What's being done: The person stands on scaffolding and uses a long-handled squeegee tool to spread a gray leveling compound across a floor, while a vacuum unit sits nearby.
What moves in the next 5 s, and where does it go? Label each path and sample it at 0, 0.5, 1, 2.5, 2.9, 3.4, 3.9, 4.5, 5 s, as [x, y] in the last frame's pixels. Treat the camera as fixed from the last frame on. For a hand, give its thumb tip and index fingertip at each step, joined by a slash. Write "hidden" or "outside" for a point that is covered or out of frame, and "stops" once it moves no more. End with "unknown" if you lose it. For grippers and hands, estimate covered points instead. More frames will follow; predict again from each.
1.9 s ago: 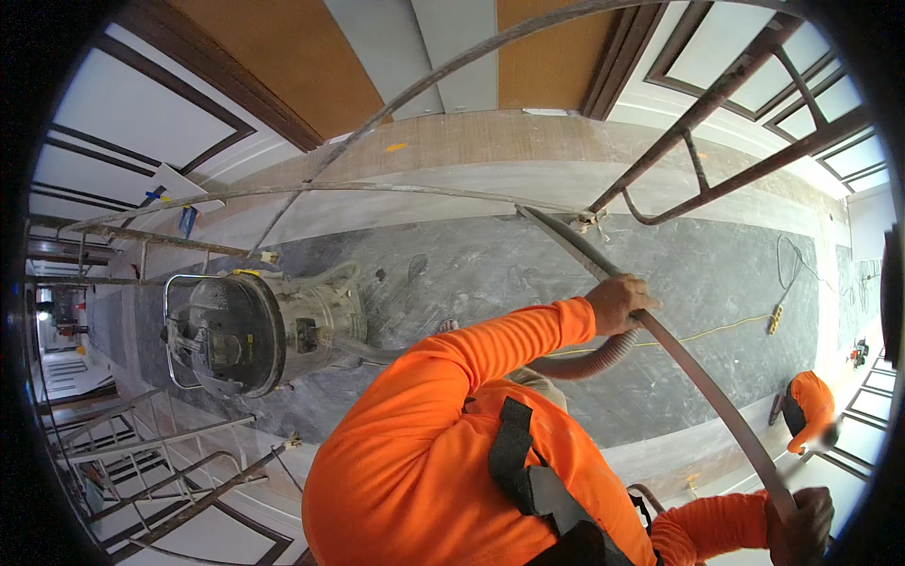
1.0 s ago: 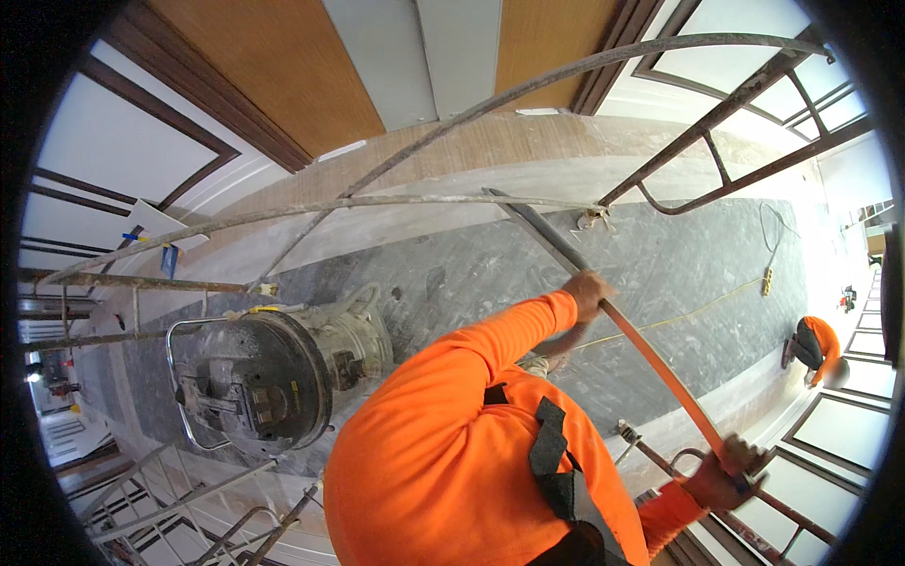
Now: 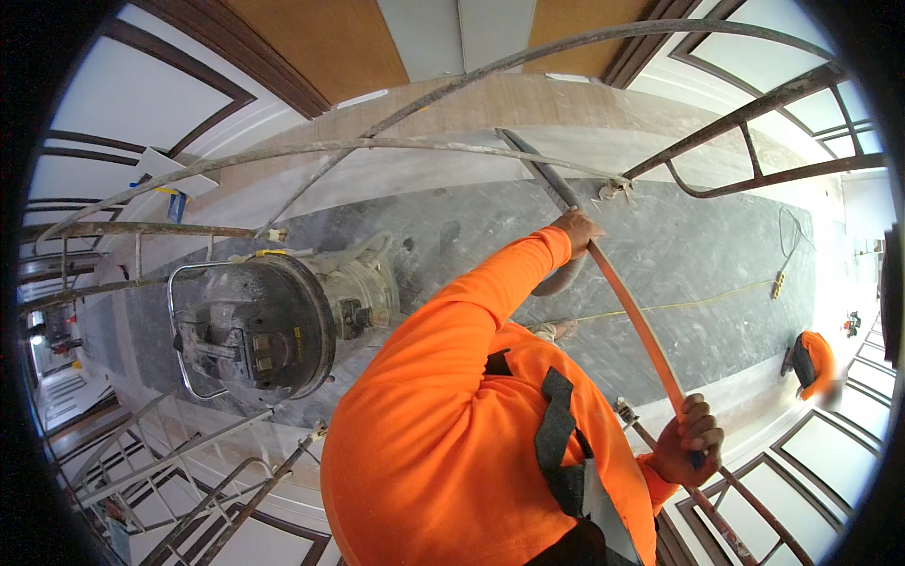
long pole with attached vacuum hose and nozzle: [595, 252] [547, 286] [519, 296] [503, 294] [573, 314] [548, 326] [611, 312] [559, 314] [573, 326]
left hand: [589, 243]/[598, 236] [539, 283]/[549, 267] [519, 290]/[524, 272] [506, 286]/[510, 264] [565, 315]/[578, 289] [540, 326]/[546, 300] [603, 312]/[612, 294] [548, 310]/[561, 292] [561, 322]/[578, 308]
right hand: [716, 445]/[692, 447] [741, 446]/[709, 457] [725, 451]/[697, 459] [737, 430]/[718, 431] [792, 463]/[780, 449] [763, 417]/[751, 411] [780, 483]/[773, 476] [749, 461]/[735, 463] [764, 473]/[752, 474]

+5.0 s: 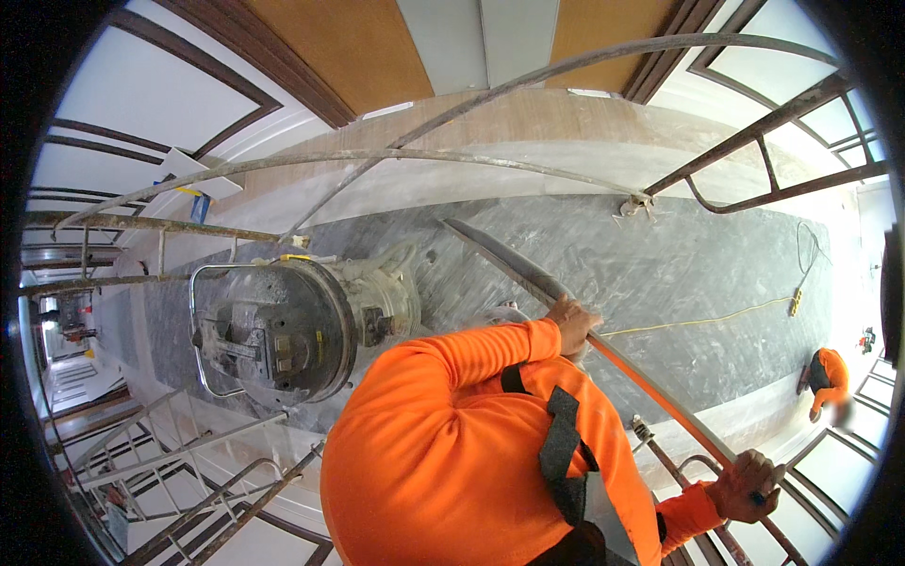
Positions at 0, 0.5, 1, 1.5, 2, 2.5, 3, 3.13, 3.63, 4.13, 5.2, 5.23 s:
long pole with attached vacuum hose and nozzle: [594, 340] [660, 343] [604, 347] [667, 355] [630, 366] [617, 350] [689, 369] [689, 374] [706, 368] [701, 384] [718, 360] [717, 363]
left hand: [582, 336]/[599, 322] [649, 342]/[659, 332] [592, 348]/[606, 337] [656, 350]/[662, 344] [618, 365]/[628, 355] [605, 343]/[614, 327] [669, 361]/[683, 348] [669, 367]/[683, 355] [691, 356]/[698, 355] [684, 373]/[691, 374] [700, 348]/[707, 346] [699, 352]/[706, 350]
right hand: [776, 487]/[764, 488] [762, 558]/[753, 546] [760, 520]/[749, 520] outside/[738, 561] [774, 545]/[762, 540] [797, 471]/[788, 469] [803, 517]/[797, 517] [799, 525]/[794, 520] [773, 544]/[769, 542] [775, 565]/[769, 556] [780, 539]/[774, 537] [779, 543]/[774, 541]

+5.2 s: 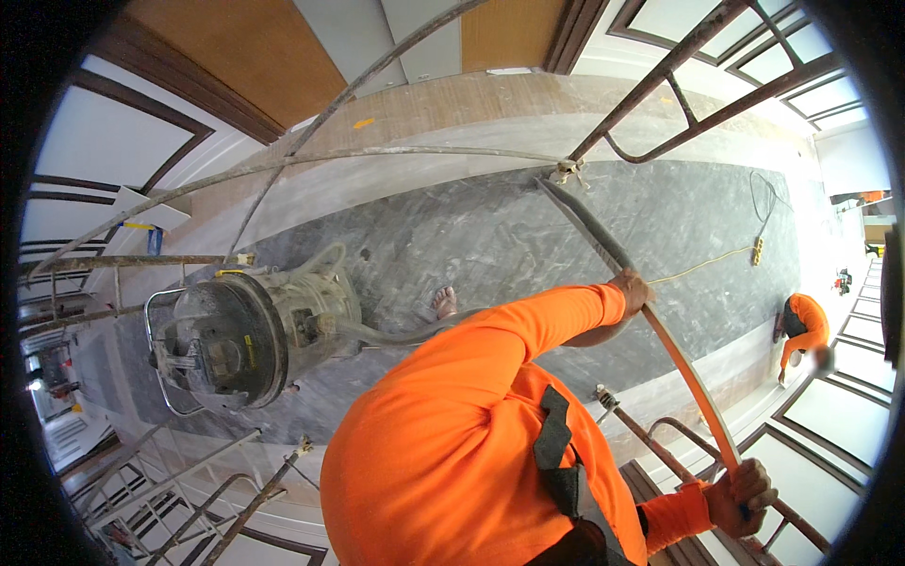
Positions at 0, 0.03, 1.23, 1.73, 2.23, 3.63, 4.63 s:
long pole with attached vacuum hose and nozzle: [648, 311] [647, 315] [632, 332] [630, 330] [635, 308] [598, 326] [576, 301]
left hand: [635, 304]/[644, 301] [634, 308]/[642, 305] [625, 322]/[635, 318] [614, 321]/[624, 320] [622, 302]/[635, 297] [585, 319]/[599, 313] [570, 299]/[585, 283]
right hand: [757, 509]/[750, 506] [758, 514]/[751, 511] [746, 536]/[735, 533] [746, 525]/[735, 524] [746, 505]/[736, 508] [747, 500]/[735, 502] [756, 465]/[742, 470]

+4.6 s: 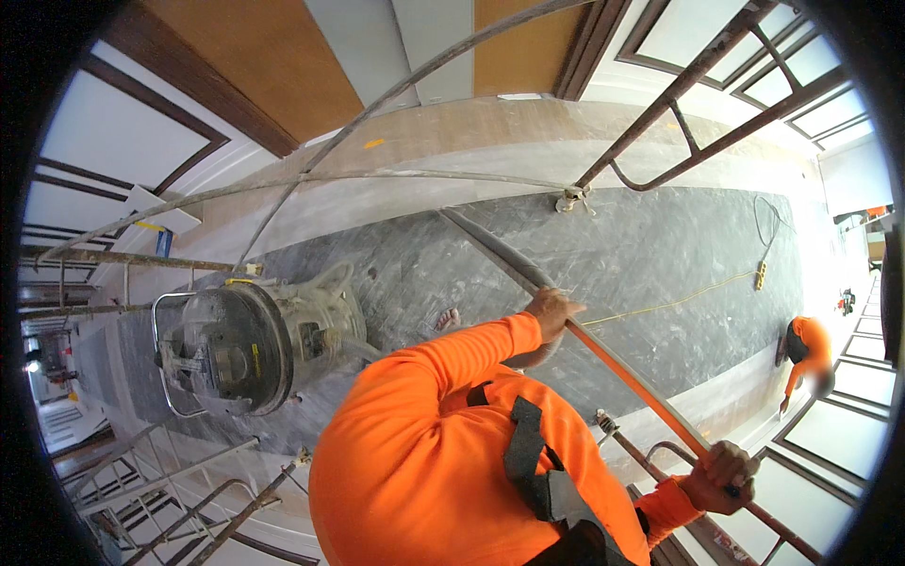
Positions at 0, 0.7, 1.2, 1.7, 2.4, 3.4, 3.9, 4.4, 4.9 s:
long pole with attached vacuum hose and nozzle: [573, 325] [651, 359] [648, 350] [623, 368] [560, 289] [491, 249] [526, 309] [443, 458] [374, 476]
left hand: [569, 323]/[583, 308] [639, 354]/[656, 352] [637, 340]/[651, 338] [608, 362]/[625, 350] [554, 286]/[552, 265] [511, 240]/[460, 243] [540, 310]/[493, 292] [453, 452]/[408, 440] [382, 455]/[360, 452]
right hand: [749, 481]/[735, 486] [713, 555]/[702, 553] [723, 540]/[714, 540] [779, 516]/[769, 516] [815, 265]/[813, 270] unknown

